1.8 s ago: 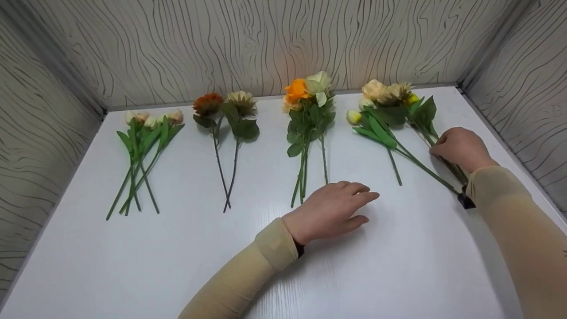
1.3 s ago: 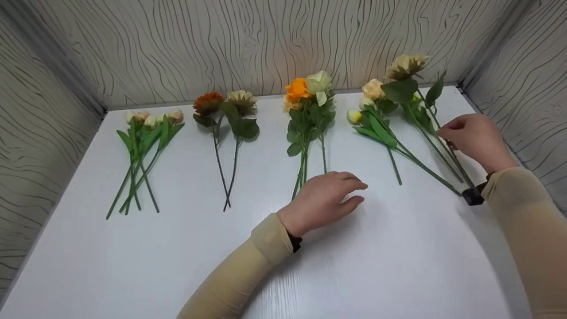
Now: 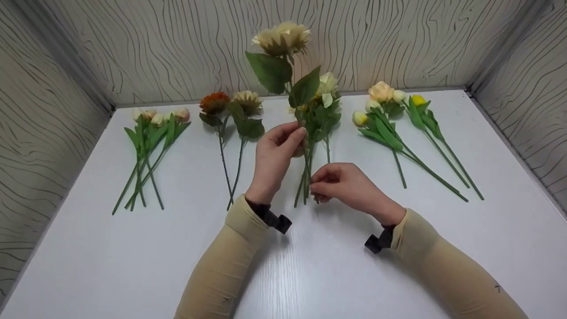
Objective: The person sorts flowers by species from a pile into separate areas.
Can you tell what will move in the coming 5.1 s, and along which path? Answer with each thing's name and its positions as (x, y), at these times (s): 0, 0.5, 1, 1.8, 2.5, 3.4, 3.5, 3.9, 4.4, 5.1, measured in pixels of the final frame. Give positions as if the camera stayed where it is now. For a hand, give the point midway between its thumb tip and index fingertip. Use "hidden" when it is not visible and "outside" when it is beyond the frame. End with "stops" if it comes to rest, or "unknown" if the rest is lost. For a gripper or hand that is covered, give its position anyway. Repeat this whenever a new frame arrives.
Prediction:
cream sunflower: (295, 102) (259, 102) (231, 119) stops
pale yellow tulip: (394, 144) (394, 144) (394, 144) (394, 144) (394, 144) (397, 144) (397, 143) (403, 138) (361, 116) (317, 123)
left hand: (310, 135) (271, 130) (237, 146) (235, 144) (360, 185) (373, 211) (372, 211) (368, 205) (352, 170) (332, 150)
right hand: (317, 195) (328, 180) (349, 163) (349, 164) (395, 157) (433, 177) (435, 176) (445, 167) (381, 159) (334, 190)

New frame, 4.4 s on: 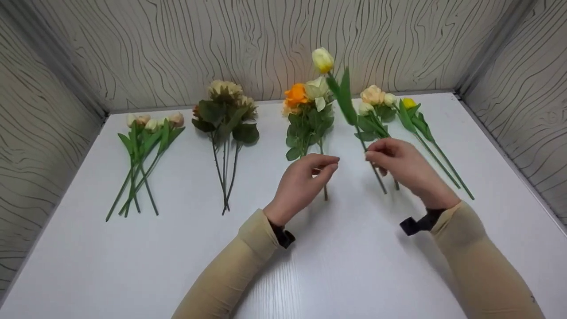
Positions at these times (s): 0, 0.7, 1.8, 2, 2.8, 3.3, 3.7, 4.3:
pale yellow tulip: (353, 120) (309, 127) (270, 116) (209, 117) (144, 150) (149, 147) stops
left hand: (345, 172) (326, 153) (277, 142) (220, 143) (152, 172) (161, 153) (241, 147) (376, 209)
right hand: (374, 161) (328, 193) (325, 188) (327, 185) (330, 183) (332, 184) (356, 172) (424, 171)

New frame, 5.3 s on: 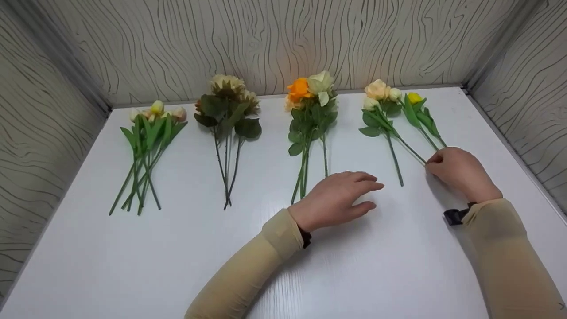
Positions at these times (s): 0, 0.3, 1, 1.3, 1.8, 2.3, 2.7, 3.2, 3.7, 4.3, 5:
white tulip: (399, 138) (398, 130) (321, 123) (320, 122) (320, 120) (230, 104) (140, 135) (141, 144) stops
left hand: (385, 203) (377, 193) (340, 145) (338, 145) (332, 140) (237, 129) (151, 155) (149, 166) (157, 150) (318, 173) (398, 218)
right hand: (435, 175) (434, 171) (358, 170) (349, 179) (347, 181) (347, 181) (345, 184) (345, 183) (347, 182) (404, 155) (452, 169)

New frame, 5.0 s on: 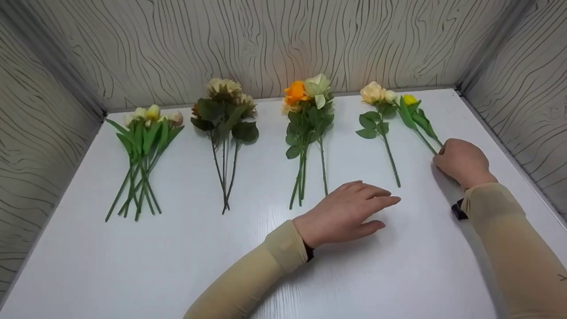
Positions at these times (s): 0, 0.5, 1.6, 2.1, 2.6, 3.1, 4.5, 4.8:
white tulip: (418, 132) (421, 130) (326, 127) (321, 128) (199, 109) (148, 149) (154, 148) (154, 148)
left hand: (397, 219) (385, 207) (340, 154) (332, 151) (212, 135) (157, 173) (276, 159) (354, 188)
right hand: (448, 170) (451, 169) (346, 180) (344, 181) (347, 177) (348, 177) (404, 156) (449, 152)

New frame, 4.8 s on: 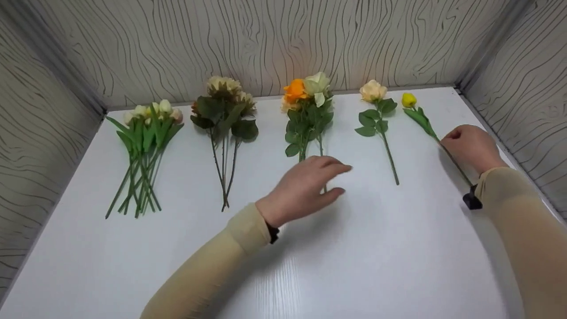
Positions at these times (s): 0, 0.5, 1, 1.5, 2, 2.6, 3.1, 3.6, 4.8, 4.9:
bright yellow tulip: (438, 140) (438, 141) (437, 136) (386, 119) (331, 131) (326, 111) (263, 108) (141, 133) (148, 140) (148, 140)
left hand: (353, 186) (409, 216) (392, 200) (359, 160) (347, 153) (334, 140) (269, 135) (155, 150) (155, 153) (169, 147)
right hand: (448, 150) (458, 166) (453, 162) (395, 147) (346, 168) (336, 188) (339, 176) (340, 174) stops

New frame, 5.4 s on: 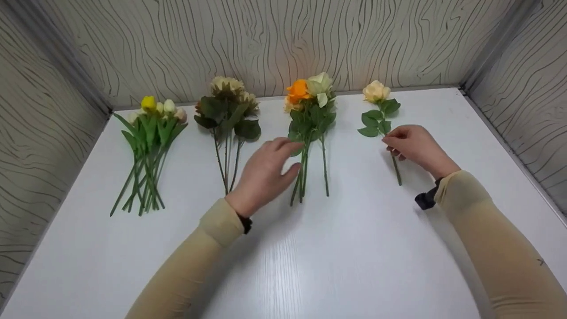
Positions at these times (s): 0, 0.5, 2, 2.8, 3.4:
peach rose: (385, 129) (385, 130) (328, 120) (343, 127) hidden
left hand: (308, 162) (374, 184) (346, 160) (351, 173) unknown
right hand: (388, 150) (399, 162) (346, 174) (353, 158) unknown

